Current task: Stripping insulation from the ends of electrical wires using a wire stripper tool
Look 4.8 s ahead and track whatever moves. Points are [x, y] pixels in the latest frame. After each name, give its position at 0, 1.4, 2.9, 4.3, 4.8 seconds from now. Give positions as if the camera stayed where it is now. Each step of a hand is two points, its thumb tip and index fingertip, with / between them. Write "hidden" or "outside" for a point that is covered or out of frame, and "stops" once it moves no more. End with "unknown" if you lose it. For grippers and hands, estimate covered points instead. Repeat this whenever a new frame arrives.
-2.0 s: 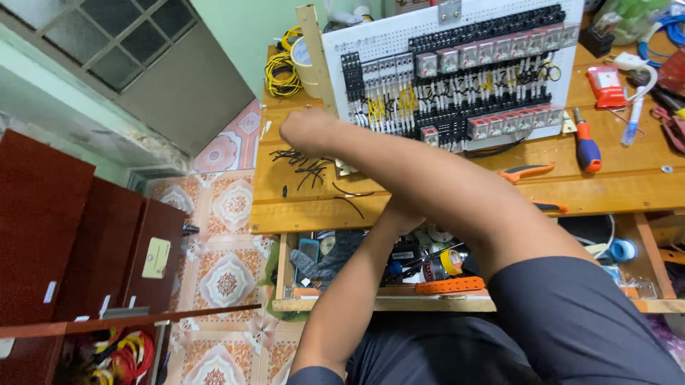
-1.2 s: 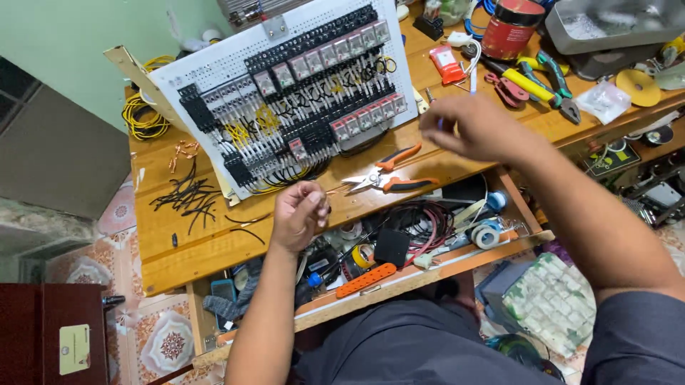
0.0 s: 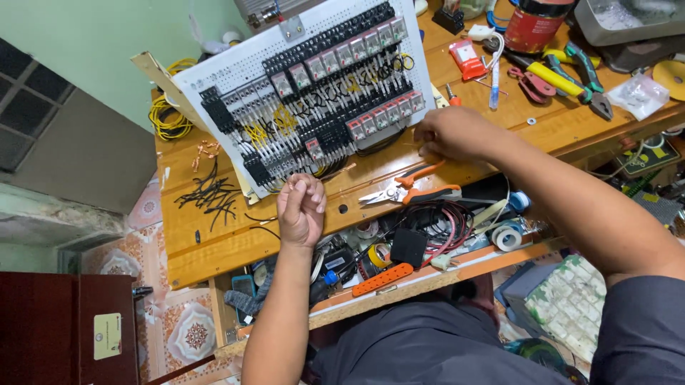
bunch of bare copper wire strands: [324, 179] [328, 185] [320, 185] [293, 178] [304, 180]
left hand: [304, 181]/[305, 185] [334, 183]/[335, 183] [323, 184]/[324, 183] [286, 180]/[288, 179] [301, 182]/[303, 183]
right hand: [422, 152]/[425, 140] [328, 177]/[330, 183] [440, 214]/[439, 208] [600, 238]/[606, 225] [550, 192]/[561, 181]

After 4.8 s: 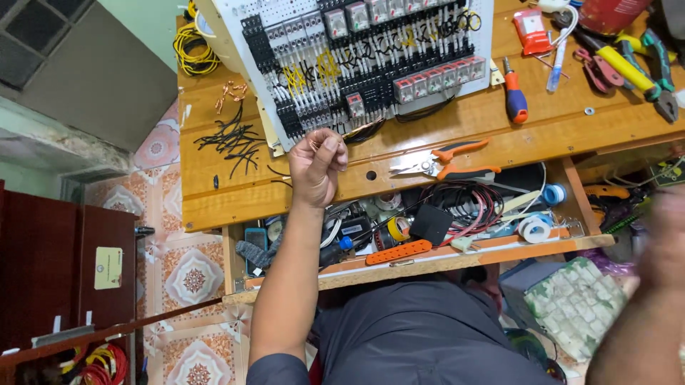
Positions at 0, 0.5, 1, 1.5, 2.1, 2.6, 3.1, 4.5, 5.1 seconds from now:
bunch of bare copper wire strands: [338, 139] [353, 140] [351, 141] [349, 139] [346, 141] [348, 140] [354, 137] [380, 121] [387, 115]
left hand: [335, 140]/[336, 142] [352, 143]/[352, 142] [360, 145]/[358, 144] [360, 144]/[359, 150] [361, 149]/[358, 149] [350, 139]/[348, 139] [354, 142]/[353, 139] [326, 135]/[355, 122] [318, 139]/[359, 126]
right hand: [597, 191]/[614, 181] [384, 175]/[386, 170] [377, 136]/[372, 129] [351, 137]/[347, 130] [339, 144]/[336, 134] [351, 153]/[347, 125] [363, 143]/[358, 139] [401, 119]/[402, 123] [411, 111]/[411, 116]

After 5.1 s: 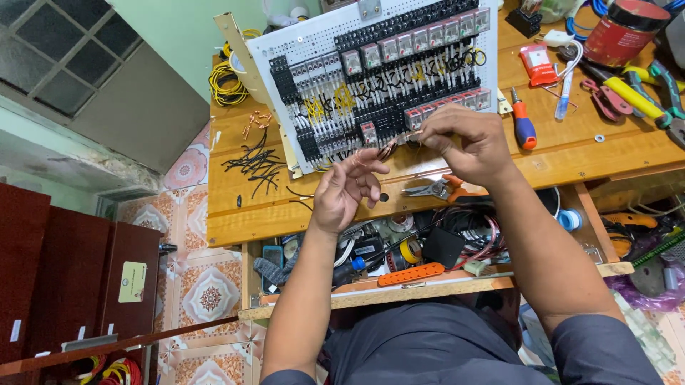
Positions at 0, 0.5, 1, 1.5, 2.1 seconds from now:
bunch of bare copper wire strands: [398, 140] [388, 151] [379, 157] [384, 149] [397, 160]
left hand: [335, 162]/[373, 150] [343, 156]/[350, 146] [348, 157]/[366, 146] [319, 155]/[367, 145] [373, 168]/[388, 159]
right hand: [420, 137]/[420, 142] [409, 146]/[408, 150] [403, 147]/[398, 149] [409, 145]/[403, 147] [405, 149]/[405, 155]

